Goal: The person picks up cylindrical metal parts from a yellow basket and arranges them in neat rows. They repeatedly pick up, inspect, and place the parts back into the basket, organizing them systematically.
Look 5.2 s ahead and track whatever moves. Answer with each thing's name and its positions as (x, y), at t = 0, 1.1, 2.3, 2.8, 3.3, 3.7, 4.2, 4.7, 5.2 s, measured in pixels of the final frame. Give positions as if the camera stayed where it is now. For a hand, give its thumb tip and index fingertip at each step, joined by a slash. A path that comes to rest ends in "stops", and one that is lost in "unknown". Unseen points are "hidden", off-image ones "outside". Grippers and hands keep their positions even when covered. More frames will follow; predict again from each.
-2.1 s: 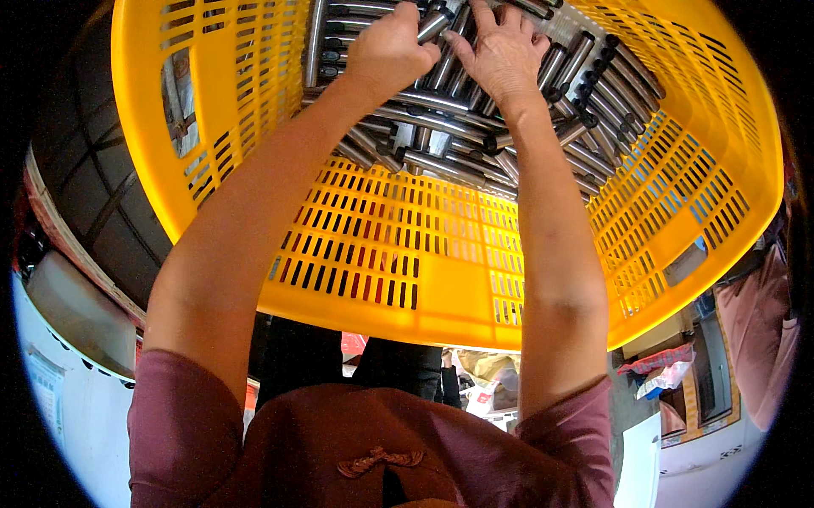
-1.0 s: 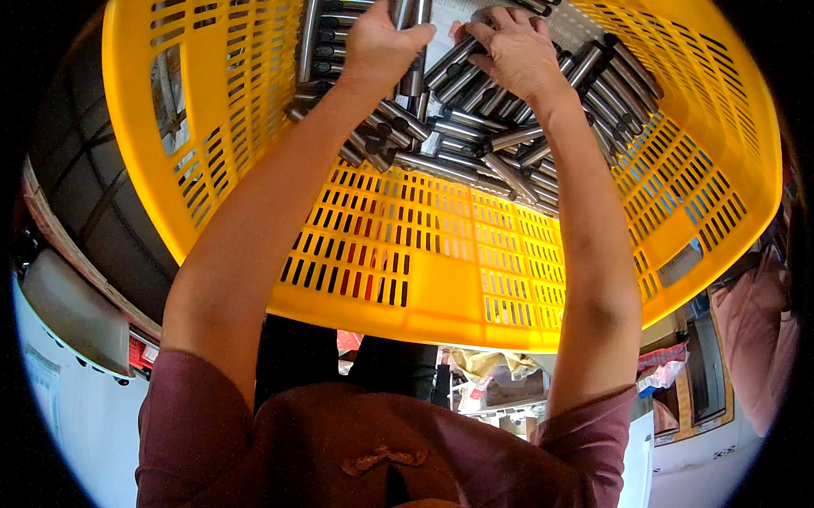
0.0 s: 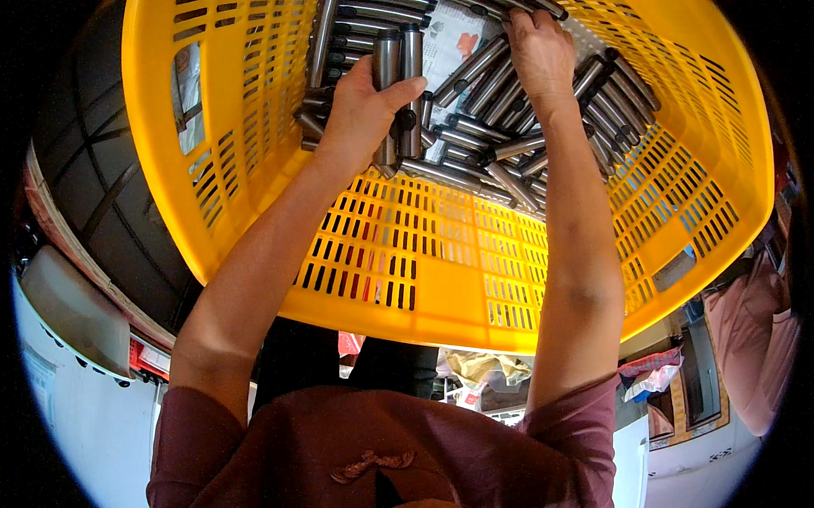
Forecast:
bunch of metal tubes with black caps: (398, 83) (448, 52) (423, 78) (452, 62) (477, 51) (476, 51) (393, 109) (334, 217) (324, 235)
metal tube with black cap: hidden hidden (448, 37) (516, 85) (548, 125) (571, 93) (500, 46) (476, 48) (427, 41)
left hand: (424, 82)/(410, 68) (450, 59)/(447, 40) (420, 96)/(412, 81) (466, 78)/(447, 63) (507, 82)/(498, 58) (509, 82)/(494, 58) (417, 93)/(401, 82) (357, 224)/(353, 212) (349, 245)/(344, 227)
right hand: (512, 37)/(523, 29) (482, 82)/(485, 52) (481, 58)/(487, 43) (524, 122)/(543, 122) (531, 169)/(535, 167) (566, 140)/(571, 130) (528, 81)/(538, 75) (499, 75)/(514, 66) (466, 61)/(467, 37)

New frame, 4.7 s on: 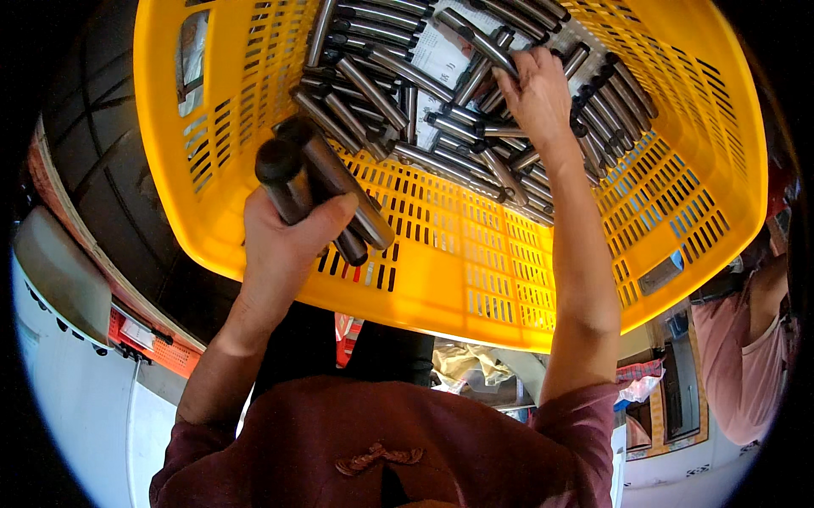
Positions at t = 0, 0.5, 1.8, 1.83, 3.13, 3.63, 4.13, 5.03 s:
bunch of metal tubes with black caps: (320, 188) (309, 204) (297, 208) (298, 210) (249, 240) (246, 237) (241, 238) (236, 240)
metal tube with black cap: (480, 42) (431, 31) (411, 73) stops
metal tube with black cap: hidden hidden (513, 89) (514, 88) (479, 48) (468, 45) (486, 58) (500, 27)
left hand: (343, 195)/(340, 185) (333, 216)/(330, 198) (315, 233)/(311, 182) (314, 235)/(311, 184) (270, 270)/(256, 201) (266, 266)/(254, 202) (257, 265)/(249, 201) (255, 271)/(245, 212)
right hand: (499, 70)/(515, 63) (469, 55)/(471, 31) (507, 58)/(554, 43) (501, 61)/(550, 54) (471, 65)/(497, 64) (482, 71)/(498, 57) (468, 38)/(458, 47) (471, 48)/(494, 46)

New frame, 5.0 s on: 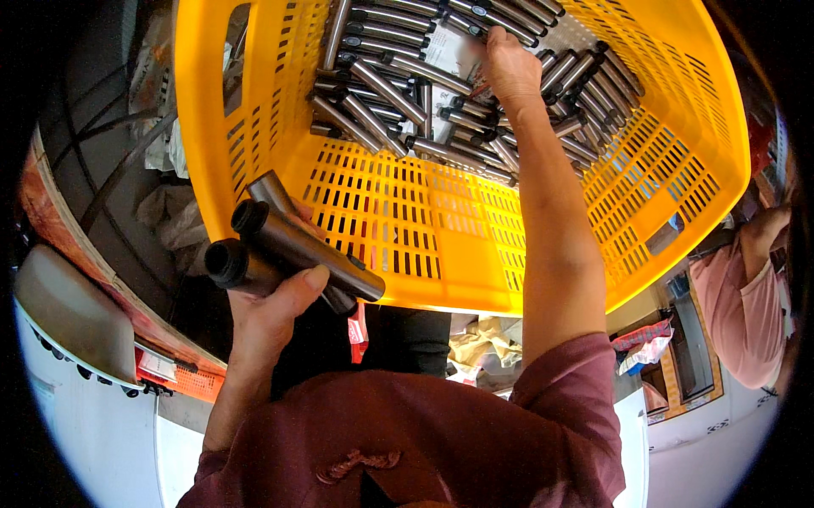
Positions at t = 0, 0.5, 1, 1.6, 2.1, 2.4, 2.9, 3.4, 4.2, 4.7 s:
bunch of metal tubes with black caps: (293, 249) (301, 249) (304, 251) (307, 260) (292, 275) (299, 277) (304, 282) (290, 280) (280, 275) (286, 272)
metal tube with black cap: (430, 74) (430, 74) (430, 74) (430, 74) (425, 67) (458, 61) (468, 43) hidden hidden hidden
metal tube with black cap: hidden hidden hidden hidden hidden hidden (471, 83) (478, 52) (486, 39) (487, 34)
left hand: (319, 277)/(298, 219) (322, 284)/(306, 223) (331, 287)/(313, 230) (335, 296)/(316, 237) (311, 306)/(306, 241) (316, 308)/(312, 245) (320, 310)/(312, 245) (300, 310)/(295, 239) stops
right hand: (473, 45)/(493, 42) (498, 26)/(512, 10) (499, 26)/(517, 7) (543, 42)/(571, 27) (450, 87)/(449, 66) (481, 77)/(488, 58) (461, 81)/(462, 81) (478, 47)/(478, 46) (472, 61)/(480, 47) (470, 56)/(484, 48)

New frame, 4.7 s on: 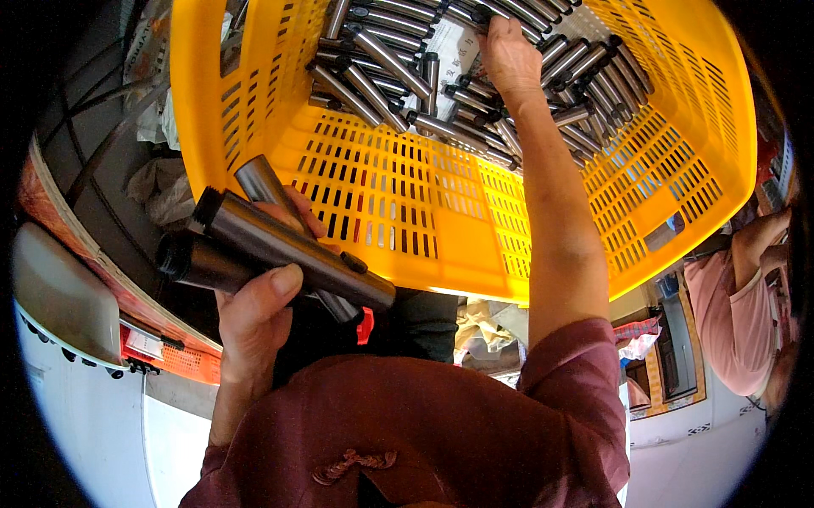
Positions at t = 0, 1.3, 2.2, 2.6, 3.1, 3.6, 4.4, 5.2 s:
bunch of metal tubes with black caps: (277, 244) (285, 256) (279, 259) (280, 256) (289, 254) (303, 263) (329, 280) (330, 255)
metal tube with black cap: (429, 83) (447, 82) (460, 51) (461, 37) (479, 44) (479, 44) (479, 44) hidden
metal tube with black cap: hidden hidden hidden hidden hidden hidden (473, 61) (461, 90)
left hand: (288, 281)/(287, 211) (298, 290)/(300, 217) (293, 295)/(296, 219) (292, 290)/(296, 217) (294, 291)/(299, 216) (314, 299)/(313, 221) (348, 316)/(339, 237) (331, 288)/(350, 196)
right hand: (480, 36)/(495, 29) (447, 65)/(473, 60) (477, 61)/(486, 48) (480, 54)/(496, 45) (559, 43)/(576, 41) (561, 34)/(565, 37) (519, 67)/(522, 77) (494, 130)/(481, 126)

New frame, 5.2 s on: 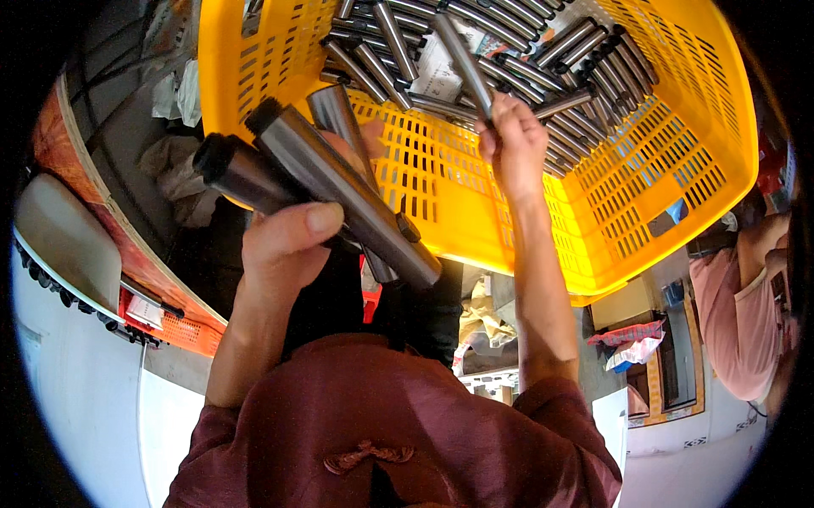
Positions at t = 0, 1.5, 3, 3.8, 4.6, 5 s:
bunch of metal tubes with black caps: (324, 188) (362, 239) (317, 205) (310, 223) (302, 236) (292, 230)
metal tube with black cap: (464, 66) (383, 205) (328, 188) (316, 215) (316, 226) (301, 219)
metal tube with black cap: hidden (492, 122) (481, 20) (499, 30) (497, 29) hidden
metal tube with black cap: hidden hidden hidden hidden (512, 59) (483, 42)
left hand: (321, 215)/(349, 139) (327, 325)/(380, 250) (230, 326)/(314, 266) (234, 344)/(307, 282) (237, 365)/(298, 304) (229, 382)/(280, 312)
right hand: (495, 105)/(484, 101) (488, 112)/(490, 114) (491, 45)/(507, 30) (512, 54)/(518, 48) (529, 51)/(552, 51) (509, 61)/(521, 59)

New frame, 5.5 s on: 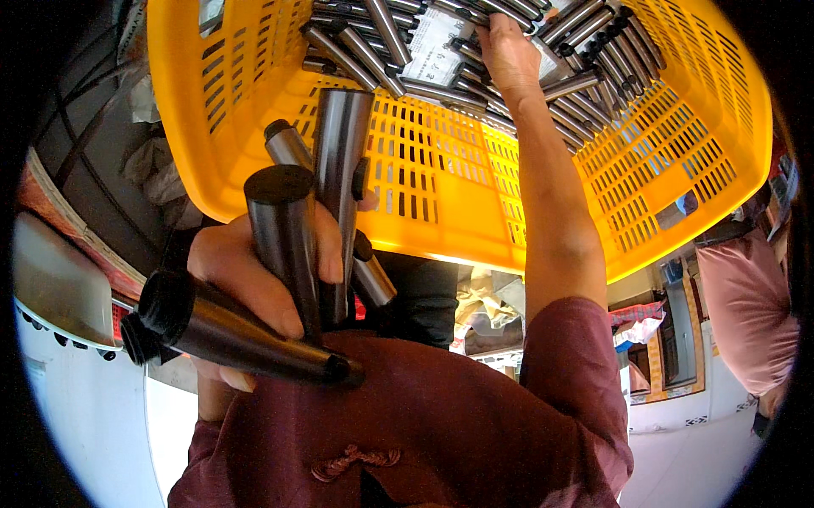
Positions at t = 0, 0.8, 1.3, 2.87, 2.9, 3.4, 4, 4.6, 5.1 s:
bunch of metal tubes with black caps: (275, 259) (276, 269) (266, 277) (265, 294) (264, 298) (253, 295) (248, 280) (263, 274) (268, 296)
metal tube with black cap: (285, 248) (293, 256) (278, 264) (281, 280) (280, 284) (266, 282) (259, 264) (278, 261) (285, 282)
metal tube with black cap: hidden hidden (463, 43) (472, 29) (472, 29) (472, 29) (472, 29) hidden hidden
metal tube with black cap: hidden hidden hidden (506, 79) (506, 77) (468, 51) (465, 50) (457, 36) (464, 40)
left hand: (255, 425)/(288, 347) (236, 435)/(281, 356) (247, 466)/(282, 388) (243, 452)/(280, 388) (242, 435)/(279, 373) (226, 455)/(262, 384) (233, 424)/(263, 360) (252, 420)/(281, 355) (250, 448)/(285, 377)
right hand: (480, 30)/(493, 25) (487, 46)/(504, 26) (506, 49)/(526, 59) (506, 92)/(512, 68) (509, 91)/(521, 66) (485, 50)/(478, 60) (458, 59)/(468, 54) (461, 53)/(465, 43) (470, 57)/(480, 42)

